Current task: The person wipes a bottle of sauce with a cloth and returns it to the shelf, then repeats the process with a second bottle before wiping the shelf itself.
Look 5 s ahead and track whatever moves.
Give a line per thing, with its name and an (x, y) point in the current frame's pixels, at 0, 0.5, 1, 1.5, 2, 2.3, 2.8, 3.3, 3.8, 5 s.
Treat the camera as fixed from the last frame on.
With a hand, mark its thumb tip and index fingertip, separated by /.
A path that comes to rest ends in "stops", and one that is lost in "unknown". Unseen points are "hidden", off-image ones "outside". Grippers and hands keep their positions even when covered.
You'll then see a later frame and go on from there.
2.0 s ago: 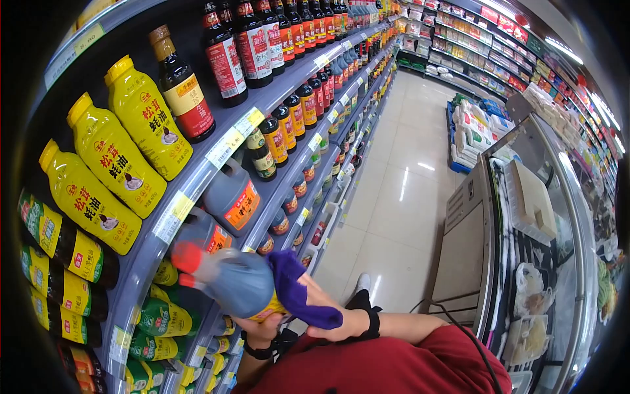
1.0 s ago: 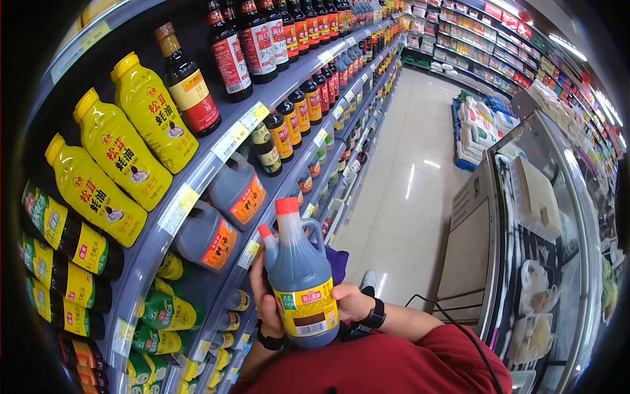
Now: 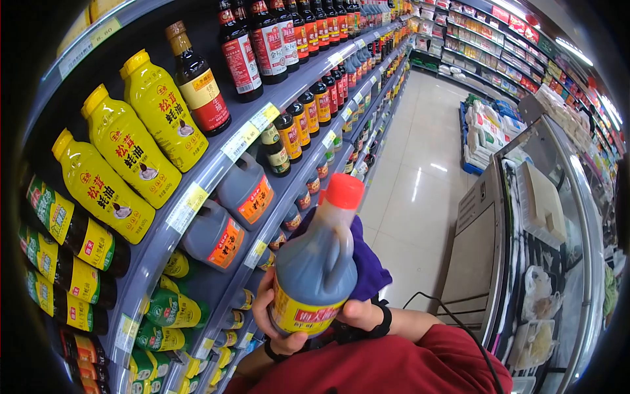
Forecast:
red-capped soy sauce jug with yellow label: (315, 271) (310, 258) (263, 255) (288, 296) (283, 294) (261, 289) (259, 287) (281, 296) (305, 305) (315, 308)
purple cloth: (364, 264) (363, 255) (304, 296) (325, 275) (313, 275) (303, 283) (303, 285) (324, 272) (327, 250) (300, 250)
left hand: (304, 334)/(266, 292) (281, 311)/(265, 261) (276, 304)/(234, 259) (276, 329)/(269, 273) (276, 329)/(269, 276) (262, 327)/(236, 272) (253, 324)/(234, 276) (269, 329)/(260, 272) (286, 337)/(289, 280) (284, 305)/(314, 296)
right hand: (337, 296)/(314, 263) (315, 305)/(326, 238) (293, 333)/(284, 306) (327, 322)/(300, 265) (303, 331)/(288, 279) (301, 337)/(280, 287) (304, 336)/(294, 264) (327, 312)/(298, 281) (358, 258)/(308, 243) (329, 221)/(303, 244)

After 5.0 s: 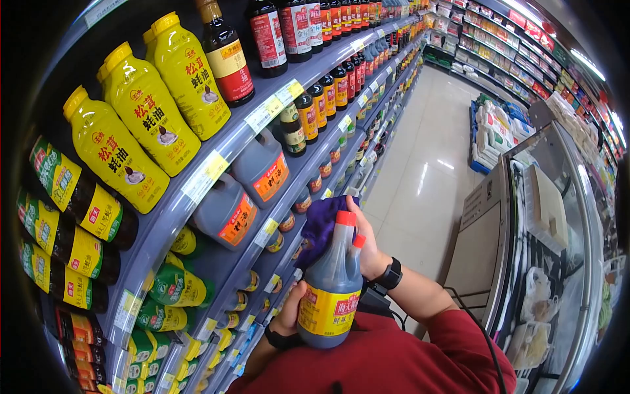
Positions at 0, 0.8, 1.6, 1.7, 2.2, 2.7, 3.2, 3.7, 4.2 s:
red-capped soy sauce jug with yellow label: (332, 288) (306, 261) (346, 228) (343, 227) (332, 230) (354, 232) (320, 240) (299, 273) (276, 270)
purple cloth: (320, 227) (339, 284) (370, 264) (367, 262) (368, 249) (382, 246) (360, 237) (388, 219) (397, 222)
left hand: (301, 283)/(330, 276) (326, 285)/(272, 259) (363, 241)/(334, 198) (358, 244)/(328, 200) (351, 233)/(311, 218) (373, 249)/(343, 211) (340, 244)/(310, 234) (309, 266)/(300, 265) (277, 259)/(269, 261)
right hand: (352, 199)/(324, 220) (342, 231)/(306, 245) (343, 217)/(329, 224) (340, 217)/(327, 225) (341, 221)/(332, 234) (346, 221)/(336, 231) (348, 219)/(348, 232) (384, 194)/(375, 208) (396, 198)/(383, 213)

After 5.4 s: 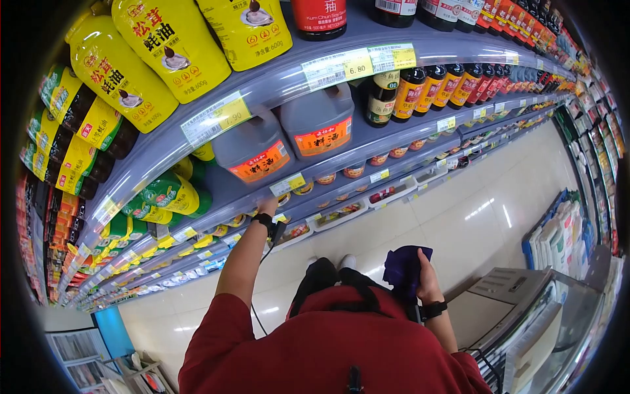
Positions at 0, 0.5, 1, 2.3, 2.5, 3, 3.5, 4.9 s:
red-capped soy sauce jug with yellow label: (282, 197) (281, 199) (279, 200) (279, 200) (279, 199) (270, 204) stops
purple cloth: (405, 269) (404, 263) (405, 259) (407, 260) (404, 259) (392, 261) (356, 260) (321, 281)
left hand: (281, 192)/(274, 189) (280, 195)/(277, 194) (268, 195)/(267, 192) (272, 192)/(268, 194) (274, 189)/(267, 191) (258, 207)/(258, 204) (237, 225)/(232, 218) (241, 211)/(241, 212)
right hand: (419, 249)/(402, 252) (419, 243)/(401, 247) (421, 239)/(402, 242) (422, 241)/(406, 242) (419, 239)/(401, 242) (408, 240)/(390, 242) (371, 239)/(356, 239) (335, 267)/(325, 266)

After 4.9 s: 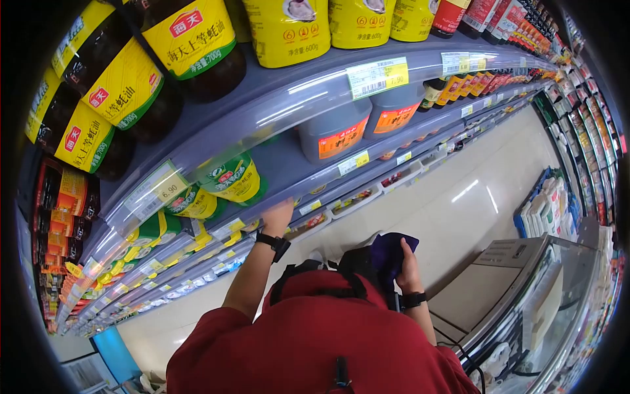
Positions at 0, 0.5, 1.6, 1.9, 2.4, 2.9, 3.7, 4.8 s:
purple cloth: (389, 255) (396, 254) (394, 258) (395, 260) (391, 259) (388, 258) (391, 260) (340, 237)
left hand: (288, 197)/(285, 198) (309, 186)/(303, 187) (312, 180)/(307, 174) (305, 183)/(302, 181) (310, 194)/(303, 194) (306, 200)/(303, 195) (289, 196)/(285, 195) (326, 235)/(334, 213)

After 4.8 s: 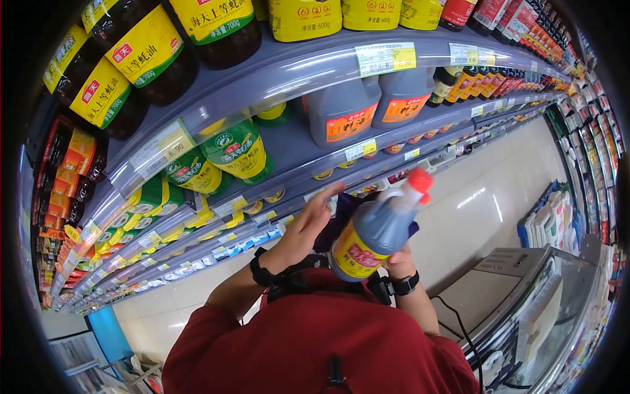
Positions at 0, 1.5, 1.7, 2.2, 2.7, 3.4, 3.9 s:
red-capped soy sauce jug with yellow label: (375, 231) (370, 207) (360, 194) (367, 193) (360, 215) (387, 203) (357, 190)
purple cloth: (342, 219) (421, 209) (399, 224) (379, 252) (410, 211) (416, 234) (388, 222)
left hand: (327, 213)/(337, 193) (370, 272)/(357, 198) (361, 256)/(340, 184) (362, 263)/(339, 186) (369, 267)/(343, 191) (329, 208)/(347, 184) (334, 203)/(349, 163)
right hand: (385, 260)/(378, 208) (401, 262)/(418, 182) (373, 261)/(389, 201) (398, 249)/(364, 210) (386, 275)/(407, 182) (395, 250)/(383, 198) (365, 280)/(371, 222)

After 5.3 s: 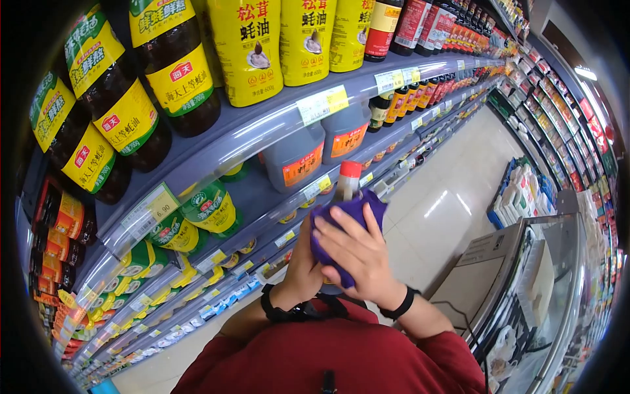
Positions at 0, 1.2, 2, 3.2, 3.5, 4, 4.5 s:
red-capped soy sauce jug with yellow label: (340, 231) (342, 271) (309, 265) (317, 259) (321, 267) (320, 261) (322, 274)
purple cloth: (346, 229) (387, 230) (421, 215) hidden hidden hidden hidden
left hand: (334, 257)/(318, 213) (320, 269)/(342, 243) (292, 272)/(304, 237) (306, 252)/(309, 223) (321, 276)/(329, 237) (325, 245)/(302, 231) (321, 267)/(317, 247)
right hand: (324, 265)/(322, 236) (398, 182)/(364, 189) (456, 199)/(438, 187) (319, 246)/(309, 248) (313, 261)/(301, 254) (328, 245)/(312, 250) (326, 254)/(316, 262)

